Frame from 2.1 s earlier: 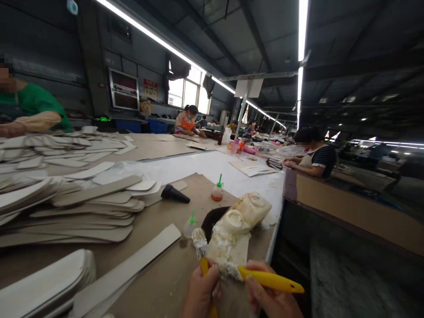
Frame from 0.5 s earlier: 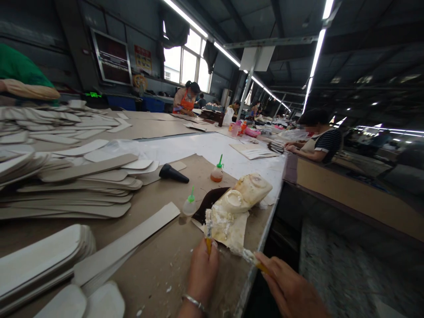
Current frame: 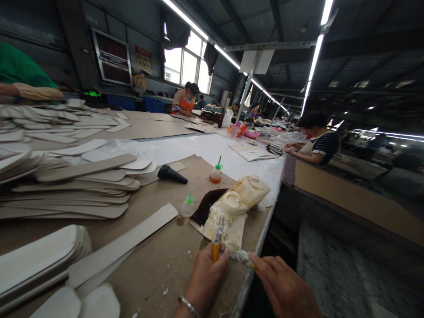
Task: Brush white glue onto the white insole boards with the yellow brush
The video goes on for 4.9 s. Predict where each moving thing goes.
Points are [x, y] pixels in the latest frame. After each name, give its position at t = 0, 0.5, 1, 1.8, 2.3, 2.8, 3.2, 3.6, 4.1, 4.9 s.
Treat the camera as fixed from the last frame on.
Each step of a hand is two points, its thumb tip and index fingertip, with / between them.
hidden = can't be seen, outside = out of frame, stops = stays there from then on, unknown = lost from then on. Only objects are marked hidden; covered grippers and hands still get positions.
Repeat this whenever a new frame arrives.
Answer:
yellow-handled glue brush: [216, 250] [217, 253] [213, 252] [224, 255] [222, 254] [226, 257] [221, 255] [217, 250] [227, 257] [229, 261]
yellow-handled glue brush: [254, 263] [252, 264] [255, 267] [265, 267] [265, 265] [270, 268] [266, 267] [288, 271] [273, 277] [272, 281]
left hand: [230, 248]/[229, 253] [226, 255]/[228, 257] [221, 253]/[220, 254] [234, 258]/[233, 265] [229, 254]/[230, 260] [239, 257]/[237, 264] [230, 252]/[232, 262] [232, 247]/[230, 247] [244, 255]/[242, 258] [236, 257]/[238, 267]
right hand: [264, 274]/[250, 256] [265, 275]/[248, 258] [276, 285]/[255, 262] [281, 273]/[261, 261] [282, 274]/[263, 259] [286, 277]/[268, 260] [284, 276]/[266, 260] [292, 282]/[282, 264] [277, 285]/[263, 284] [275, 286]/[274, 300]

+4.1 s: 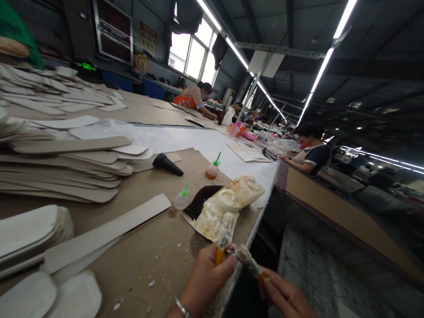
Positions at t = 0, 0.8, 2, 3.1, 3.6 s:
yellow-handled glue brush: [220, 254] [220, 258] [218, 254] [204, 244] [206, 244]
yellow-handled glue brush: [262, 276] [260, 280] [259, 270] [273, 266] [250, 260]
left hand: [237, 253]/[235, 255] [228, 254]/[228, 263] [227, 253]/[228, 264] [218, 239]/[216, 247] [223, 240]/[220, 245]
right hand: [265, 284]/[251, 282] [263, 284]/[259, 298] [261, 273]/[253, 275] [279, 267]/[265, 257] [252, 261]/[242, 256]

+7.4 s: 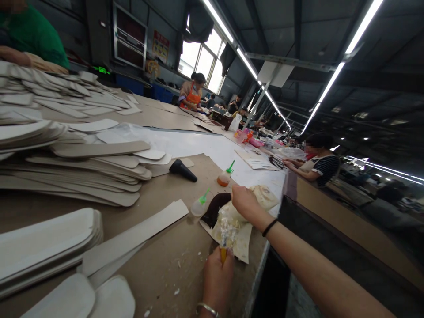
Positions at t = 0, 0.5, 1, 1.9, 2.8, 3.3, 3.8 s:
yellow-handled glue brush: [223, 254] [222, 266] [231, 263] outside hidden hidden hidden
yellow-handled glue brush: [234, 187] [236, 196] [238, 199] stops
left hand: [232, 247]/[235, 253] [228, 236]/[234, 245] [226, 238]/[242, 254] outside unknown
right hand: [235, 192]/[234, 193] [234, 201]/[235, 194] [241, 244]/[232, 240] outside unknown

